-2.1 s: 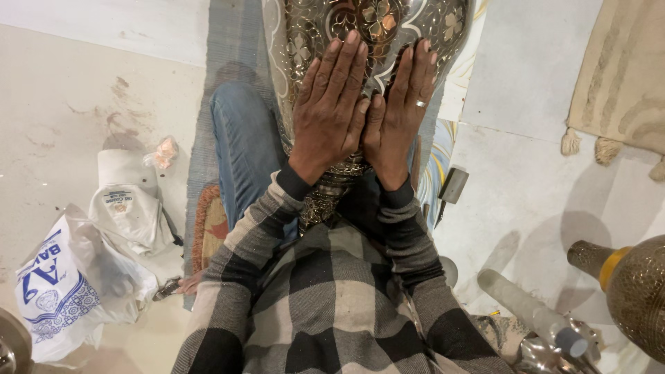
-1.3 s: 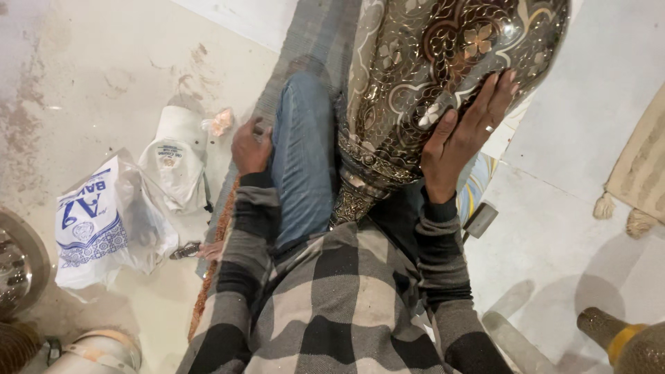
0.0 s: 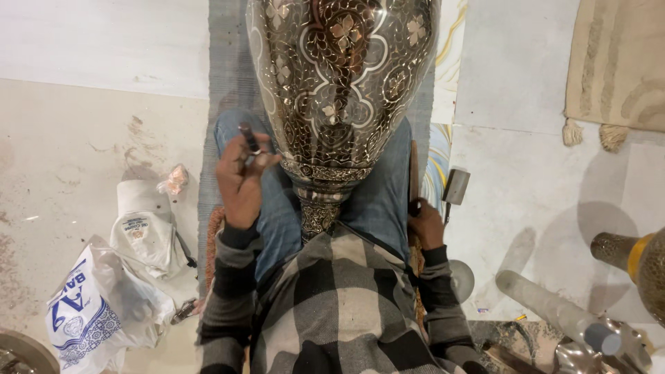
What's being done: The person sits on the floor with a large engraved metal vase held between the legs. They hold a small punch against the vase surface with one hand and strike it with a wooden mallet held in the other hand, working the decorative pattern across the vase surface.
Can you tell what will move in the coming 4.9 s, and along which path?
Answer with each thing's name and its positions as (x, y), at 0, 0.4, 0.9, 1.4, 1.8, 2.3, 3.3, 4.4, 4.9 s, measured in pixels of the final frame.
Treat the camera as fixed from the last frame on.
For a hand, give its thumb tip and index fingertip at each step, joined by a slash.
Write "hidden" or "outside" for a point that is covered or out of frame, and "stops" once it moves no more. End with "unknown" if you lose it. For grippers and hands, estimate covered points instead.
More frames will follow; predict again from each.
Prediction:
small dark metal punch: (249, 139) (310, 95) (320, 102) (342, 122) (342, 123) (340, 121) (340, 130) hidden hidden
wooden mallet stick: (414, 182) (425, 187) (411, 147) (381, 112) (351, 90) (332, 83) (347, 107) (354, 101) (359, 98)
left hand: (267, 149)/(267, 136) (332, 111)/(325, 78) (330, 119)/(326, 86) (331, 127)/(336, 111) (329, 128)/(335, 109) (322, 132)/(331, 108) (325, 131)/(335, 109) (321, 127)/(344, 106) (320, 134)/(345, 111)
right hand: (398, 202)/(408, 188) (408, 209)/(412, 197) (386, 194)/(396, 181) (393, 180)/(403, 160) (404, 158)/(409, 123) (417, 151)/(428, 123) (428, 152)/(429, 121) (432, 155)/(434, 126) (427, 163)/(438, 137)

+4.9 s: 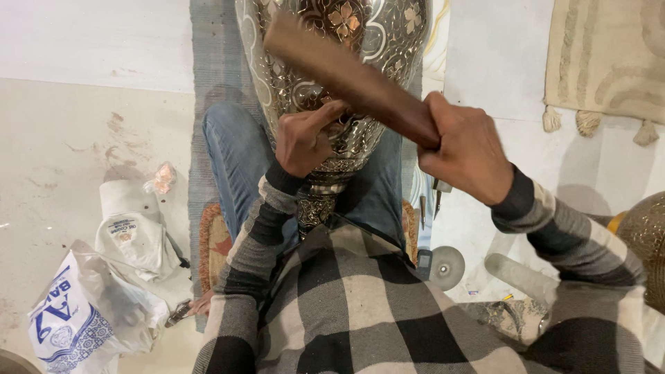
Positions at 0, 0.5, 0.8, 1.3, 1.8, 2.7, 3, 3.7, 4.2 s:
small dark metal punch: hidden (323, 104) (327, 114) (331, 120) (329, 118) (330, 115) (333, 115) stops
wooden mallet stick: (359, 85) (402, 132) (370, 92) (309, 79) (301, 69) (303, 67) (330, 98) (409, 140) (410, 115)
left hand: (317, 124)/(343, 100) (319, 117)/(322, 91) (320, 116)/(322, 100) (315, 125)/(321, 107) (314, 121)/(319, 105) (321, 118)/(324, 104) (308, 119)/(321, 106) (309, 115)/(340, 100) (314, 113)/(343, 98)
right hand: (426, 149)/(436, 122) (373, 184)/(382, 177) (393, 166)/(404, 141) (409, 133)/(400, 92) (403, 134)/(392, 87) (396, 132)/(395, 92) (414, 145)/(413, 113) (380, 181)/(388, 177) (443, 145)/(449, 135)

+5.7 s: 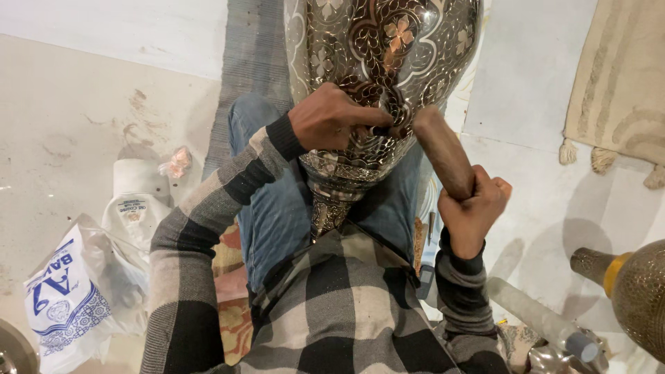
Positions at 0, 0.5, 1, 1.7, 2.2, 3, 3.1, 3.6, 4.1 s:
small dark metal punch: (382, 131) (391, 139) (392, 147) (212, 130) (341, 86) (336, 96) (336, 96) (335, 97) (336, 92)
wooden mallet stick: (447, 156) (445, 179) (455, 201) (386, 203) (446, 151) (332, 56) (310, 53) (323, 55) (325, 49)
left hand: (353, 117)/(390, 120) (354, 124)/(398, 128) (353, 122)/(401, 135) (229, 135)/(214, 119) (336, 93)/(347, 73) (333, 97)/(335, 80) (332, 99)/(335, 79) (323, 104)/(337, 79) (329, 96)/(342, 76)
right hand: (449, 191)/(460, 178) (440, 207)/(452, 194) (436, 204)/(452, 197) (355, 240)/(361, 225) (388, 212)/(398, 187) (426, 97)/(416, 47) (410, 108)/(404, 55) (424, 100)/(419, 55) (429, 105)/(416, 56)

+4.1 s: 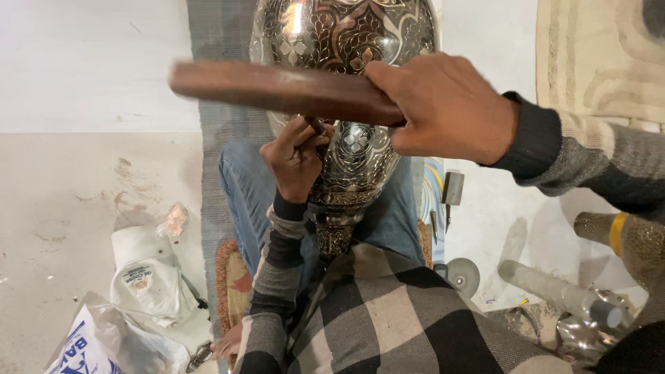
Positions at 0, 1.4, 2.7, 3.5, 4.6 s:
small dark metal punch: (315, 125) (323, 128) (312, 142) (324, 158) (322, 160)
wooden mallet stick: (296, 91) (314, 101) (345, 114) (349, 122) (342, 131)
left hand: (308, 129)/(317, 110) (307, 132)/(322, 104) (326, 141)/(321, 122) (328, 138)/(311, 123) (325, 146)/(322, 128)
right hand: (405, 123)/(383, 81) (416, 132)/(396, 81) (427, 155)/(426, 121) (380, 108)/(414, 101) (376, 125)/(399, 111)

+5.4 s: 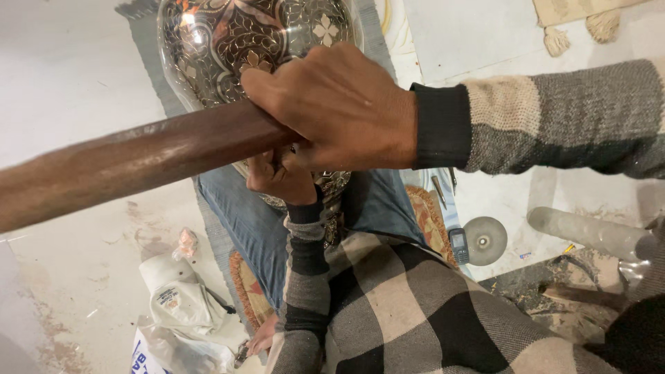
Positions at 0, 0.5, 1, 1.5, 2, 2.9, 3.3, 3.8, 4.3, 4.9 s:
small dark metal punch: (277, 159) (278, 159) (281, 152) hidden hidden (304, 120) (285, 115) (292, 128) hidden hidden
wooden mallet stick: (171, 149) (229, 140) (229, 128) (239, 121) (279, 113) (245, 77) (295, 82) (374, 108) (267, 127) (284, 124)
left hand: (279, 141)/(267, 123) (282, 144)/(273, 124) (276, 144)/(269, 122) (283, 130)/(282, 118) (292, 129)/(288, 109) (298, 129)/(305, 109) (294, 121)/(293, 102) (289, 133)/(286, 114) (293, 143)/(275, 121) (298, 142)/(276, 119)
right hand: (284, 153)/(278, 100) (317, 107)/(309, 86) (337, 114)/(325, 84) (345, 112)/(332, 79) (366, 100)/(358, 76) (369, 108)/(359, 60) (399, 107)/(391, 78) (383, 183)/(385, 151) (393, 133)/(369, 98) (392, 119)/(368, 89)

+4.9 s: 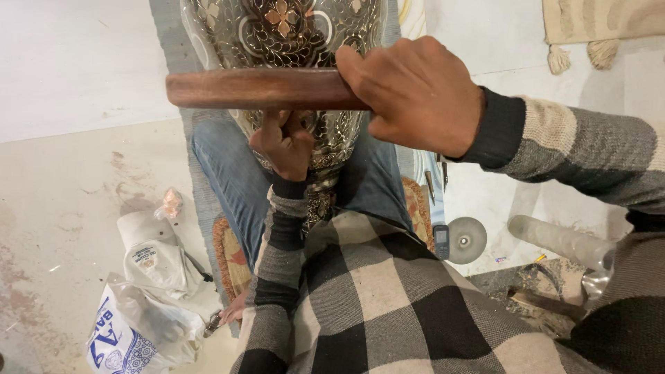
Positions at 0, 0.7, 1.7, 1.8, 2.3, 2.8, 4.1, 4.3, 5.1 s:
small dark metal punch: hidden (297, 100) (303, 92) (303, 93) (308, 88) (307, 92) (316, 89) (320, 89) (321, 95)
wooden mallet stick: (283, 89) (284, 69) (292, 43) (296, 58) (301, 48) (310, 61) (340, 46) (353, 44) (338, 59)
left hand: (294, 113)/(276, 85) (283, 108)/(286, 83) (279, 105)/(293, 76) (281, 107)/(293, 77) (283, 98)/(299, 80) (294, 103)/(302, 72) (290, 96)/(314, 73) (288, 100)/(317, 74) (291, 102)/(321, 76)
right hand: (390, 102)/(371, 67) (389, 98)/(369, 55) (380, 103)/(382, 69) (392, 107)/(387, 71) (388, 106)/(387, 76) (393, 110)/(389, 78) (386, 112)/(394, 94) (385, 113)/(399, 97) (391, 118)/(390, 100)

